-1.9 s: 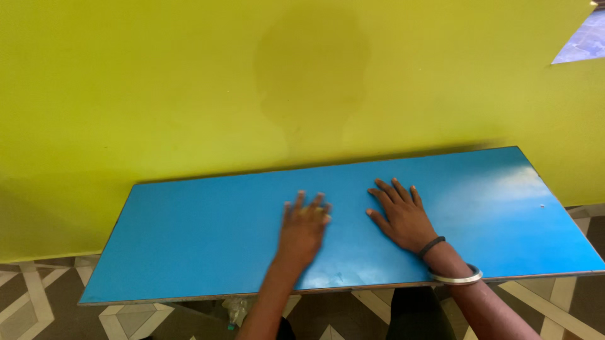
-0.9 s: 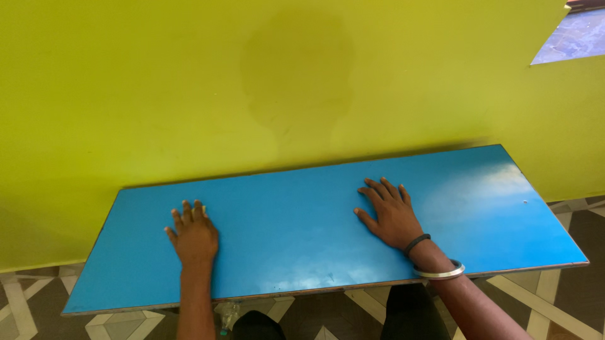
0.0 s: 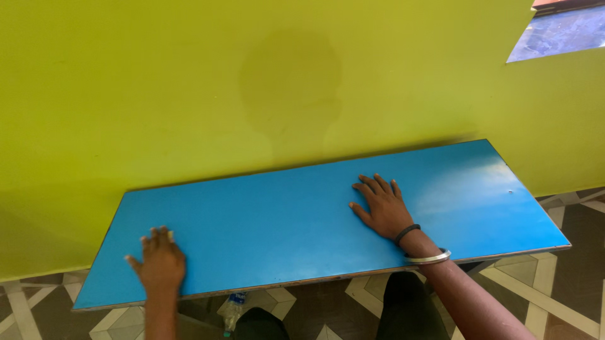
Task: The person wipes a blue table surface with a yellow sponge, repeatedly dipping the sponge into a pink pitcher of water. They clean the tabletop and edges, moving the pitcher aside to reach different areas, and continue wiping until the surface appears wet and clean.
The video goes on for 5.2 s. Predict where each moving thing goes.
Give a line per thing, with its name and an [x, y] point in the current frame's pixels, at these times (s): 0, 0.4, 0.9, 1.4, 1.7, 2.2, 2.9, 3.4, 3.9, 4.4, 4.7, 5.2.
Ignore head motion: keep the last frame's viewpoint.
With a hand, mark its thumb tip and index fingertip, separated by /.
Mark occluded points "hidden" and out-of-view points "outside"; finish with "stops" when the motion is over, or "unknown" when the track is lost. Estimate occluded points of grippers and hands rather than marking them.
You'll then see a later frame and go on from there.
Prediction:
yellow sponge: [163, 240] [300, 238] [163, 262] [141, 266] [90, 267] [269, 237] [177, 212] [234, 207] [132, 212] [252, 185] [143, 191] [188, 189]
left hand: [172, 240]/[161, 225] [302, 245]/[301, 224] [173, 268]/[161, 252] [150, 272]/[143, 252] [105, 264]/[92, 253] [274, 242]/[271, 221] [195, 212]/[176, 201] [238, 211]/[236, 191] [154, 210]/[129, 204] [269, 201]/[253, 179] [166, 196]/[141, 183] [218, 198]/[186, 184]

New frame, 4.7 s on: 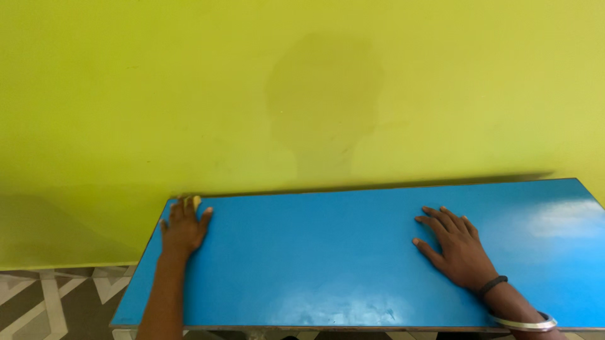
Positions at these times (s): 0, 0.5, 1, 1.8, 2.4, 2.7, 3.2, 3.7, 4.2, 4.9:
yellow sponge: [190, 204] [234, 205] [366, 212] [417, 227] [418, 212] [545, 202] [413, 225] [548, 209] [460, 242] [461, 290]
left hand: [211, 210]/[188, 195] [263, 216]/[232, 199] [390, 230]/[363, 203] [420, 248]/[408, 198] [321, 232]/[312, 218] [322, 233]/[312, 219] [321, 235]/[313, 220] [408, 267]/[395, 236] [404, 261]/[392, 236] [387, 253]/[387, 236]
right hand: [418, 244]/[421, 219] [414, 242]/[417, 218] [423, 243]/[427, 215] [418, 247]/[417, 218] [410, 222]/[403, 202] [521, 207]/[533, 189] [402, 250]/[399, 219] [523, 218]/[537, 194] [446, 266]/[442, 230] [460, 326]/[442, 278]

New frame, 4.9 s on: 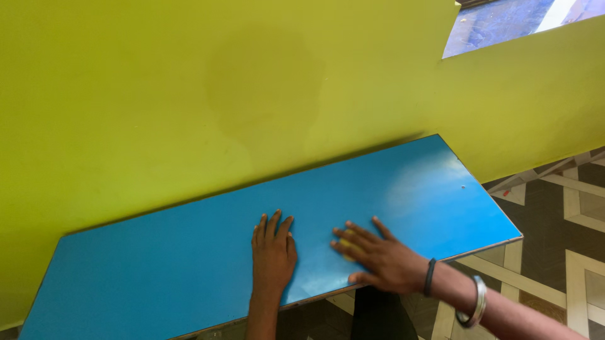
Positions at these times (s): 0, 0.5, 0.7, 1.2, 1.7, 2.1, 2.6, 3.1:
yellow sponge: [351, 248] [373, 246] [423, 226] [456, 233] [446, 198] [450, 170] [427, 180] [377, 199]
right hand: [351, 280]/[337, 243] [368, 284]/[358, 242] [416, 259]/[409, 219] [439, 260]/[443, 218] [416, 216]/[437, 181] [421, 182]/[442, 156] [410, 196]/[417, 168] [373, 220]/[367, 189]

